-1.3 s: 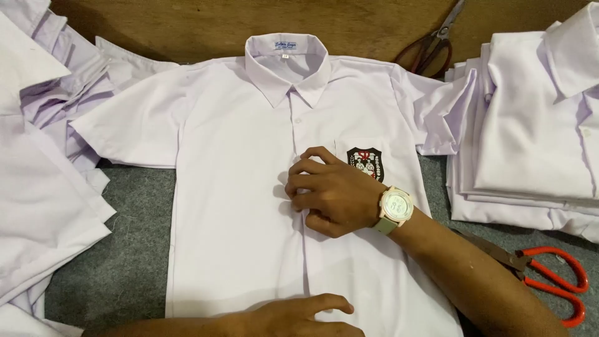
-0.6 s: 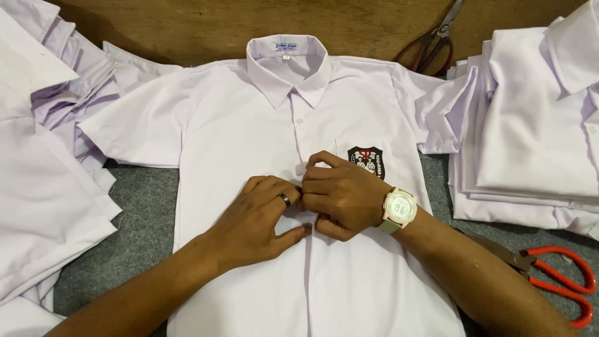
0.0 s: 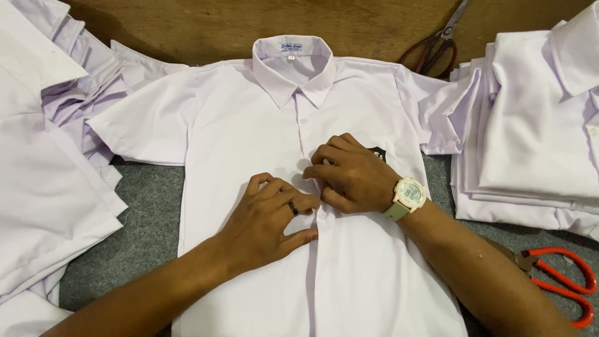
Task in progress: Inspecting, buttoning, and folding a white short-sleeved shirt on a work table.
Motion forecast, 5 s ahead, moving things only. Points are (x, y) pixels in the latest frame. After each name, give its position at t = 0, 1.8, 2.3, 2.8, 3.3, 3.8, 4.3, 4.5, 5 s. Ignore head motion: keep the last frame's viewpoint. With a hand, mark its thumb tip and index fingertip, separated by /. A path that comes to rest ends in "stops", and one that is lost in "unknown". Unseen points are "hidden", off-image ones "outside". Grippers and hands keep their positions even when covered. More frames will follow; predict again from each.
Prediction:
left hand: (316, 230)/(320, 202) outside unknown
right hand: (323, 185)/(312, 179) (319, 167)/(309, 161) (317, 165)/(306, 158) (318, 165)/(308, 157) (401, 194)/(438, 208) (415, 214)/(440, 230) (426, 212)/(446, 227) (415, 222)/(457, 234) (424, 224)/(452, 232)

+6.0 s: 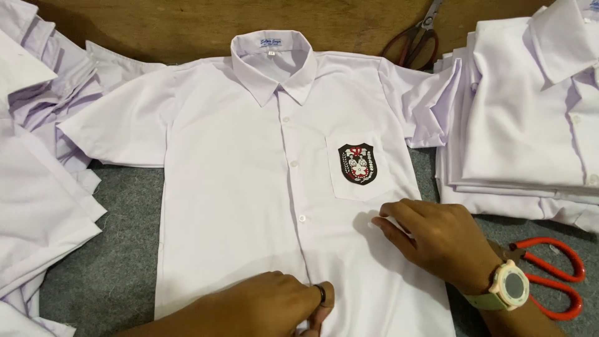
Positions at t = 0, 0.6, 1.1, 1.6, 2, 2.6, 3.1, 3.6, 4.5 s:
left hand: outside/(311, 325) (302, 327)/(297, 329) (296, 307)/(293, 316) (319, 289)/(301, 286) (312, 290)/(295, 289) (309, 287)/(299, 288) (314, 287)/(306, 283) (309, 286)/(309, 284) (314, 290)/(302, 288)
right hand: (378, 222)/(389, 217) (319, 292)/(298, 275) (324, 302)/(341, 299) (320, 305)/(339, 295) (329, 293)/(334, 292) (338, 289)/(325, 291) (321, 292)/(325, 289) (324, 294)/(336, 291) (321, 294)/(333, 293)

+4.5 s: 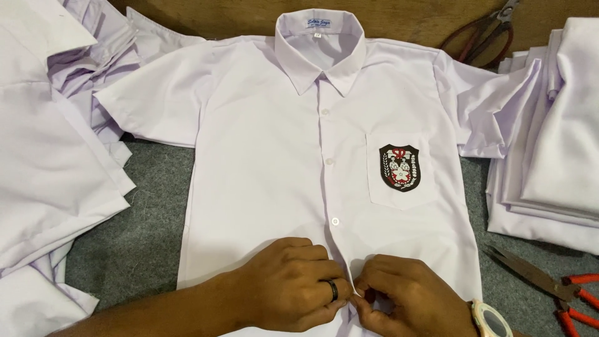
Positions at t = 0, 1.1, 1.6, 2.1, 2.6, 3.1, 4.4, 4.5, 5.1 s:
left hand: (346, 297)/(332, 293) (343, 298)/(337, 288) (339, 305)/(339, 293) (334, 302)/(341, 294) stops
right hand: (349, 301)/(362, 302) (351, 296)/(346, 291) stops

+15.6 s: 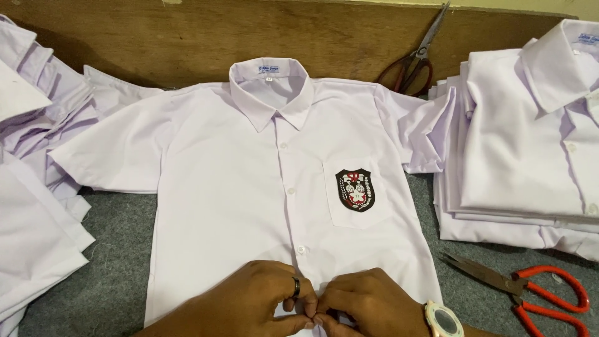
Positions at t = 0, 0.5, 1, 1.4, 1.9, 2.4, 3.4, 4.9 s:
left hand: (309, 326)/(311, 319) (310, 324)/(311, 318) (309, 327)/(311, 318) (309, 329)/(310, 321) (306, 327)/(309, 322) (309, 325)/(309, 316) (310, 325)/(310, 306) (303, 330)/(303, 316)
right hand: (317, 315)/(318, 312) (319, 314)/(320, 311) (317, 317)/(321, 315) (317, 317)/(321, 318) (318, 317)/(319, 313) (317, 318)/(319, 316) (335, 327)/(330, 328) outside/(317, 325)

